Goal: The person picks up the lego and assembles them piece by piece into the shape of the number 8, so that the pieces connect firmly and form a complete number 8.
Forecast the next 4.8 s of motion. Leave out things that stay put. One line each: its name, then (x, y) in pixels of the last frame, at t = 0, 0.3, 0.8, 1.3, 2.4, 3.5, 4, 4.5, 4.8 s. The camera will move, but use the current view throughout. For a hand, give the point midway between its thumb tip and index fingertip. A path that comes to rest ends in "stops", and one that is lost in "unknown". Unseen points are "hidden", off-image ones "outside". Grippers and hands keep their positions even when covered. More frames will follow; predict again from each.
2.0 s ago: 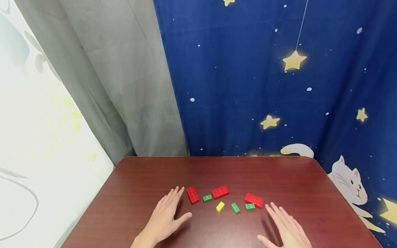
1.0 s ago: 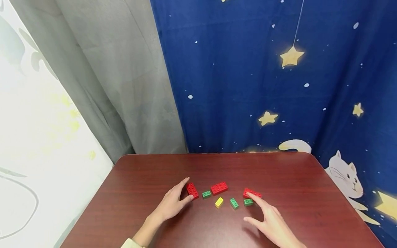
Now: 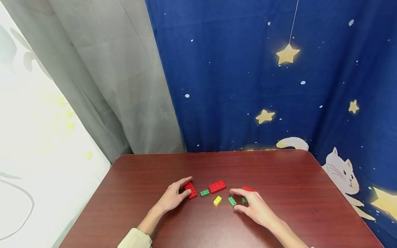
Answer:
red lego brick: (190, 190) (191, 191) (192, 193) (192, 196) (196, 201) (208, 211) (214, 212) (216, 212) (217, 213)
small green lego brick: (232, 201) (232, 201) (232, 202) (231, 201) (230, 199) (224, 204) (224, 206) stops
left hand: (188, 185) (188, 186) (188, 188) (188, 192) (190, 199) (201, 210) (207, 212) (210, 212) (211, 213)
right hand: (228, 200) (226, 201) (227, 201) (226, 201) (225, 198) (219, 205) (219, 207) stops

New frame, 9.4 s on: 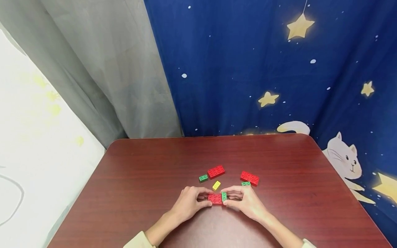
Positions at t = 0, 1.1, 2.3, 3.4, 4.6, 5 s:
left hand: (210, 200) (211, 202) (204, 181) (203, 178) (203, 185) (204, 186)

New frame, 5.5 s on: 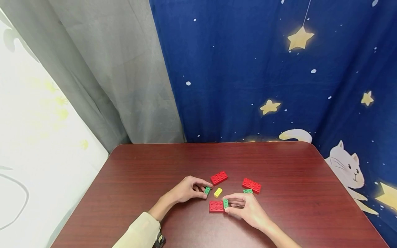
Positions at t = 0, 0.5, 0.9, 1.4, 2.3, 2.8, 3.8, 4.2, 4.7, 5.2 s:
small green lego brick: (207, 191) (207, 193) (209, 195) (209, 198) (211, 202) stops
left hand: (206, 193) (206, 195) (207, 197) (209, 200) (212, 204) stops

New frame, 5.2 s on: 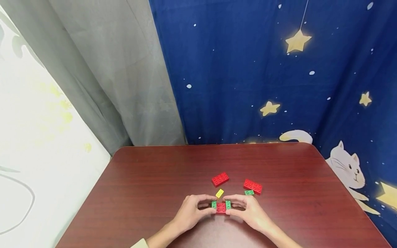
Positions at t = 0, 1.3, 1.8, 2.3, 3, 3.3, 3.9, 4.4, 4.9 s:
right hand: (221, 206) (221, 206) (221, 206) (230, 197) (257, 182) (255, 184) stops

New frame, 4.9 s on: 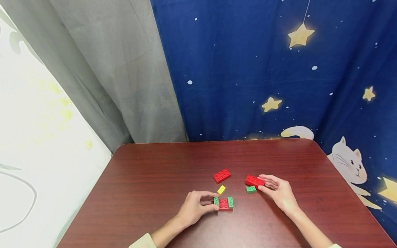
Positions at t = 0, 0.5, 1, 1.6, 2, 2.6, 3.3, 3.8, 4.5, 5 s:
red lego brick: (255, 182) (256, 181) (249, 180) (234, 189) (227, 196) (224, 199) stops
right hand: (255, 182) (257, 180) (250, 180) (235, 189) (228, 195) (225, 197) (224, 199) stops

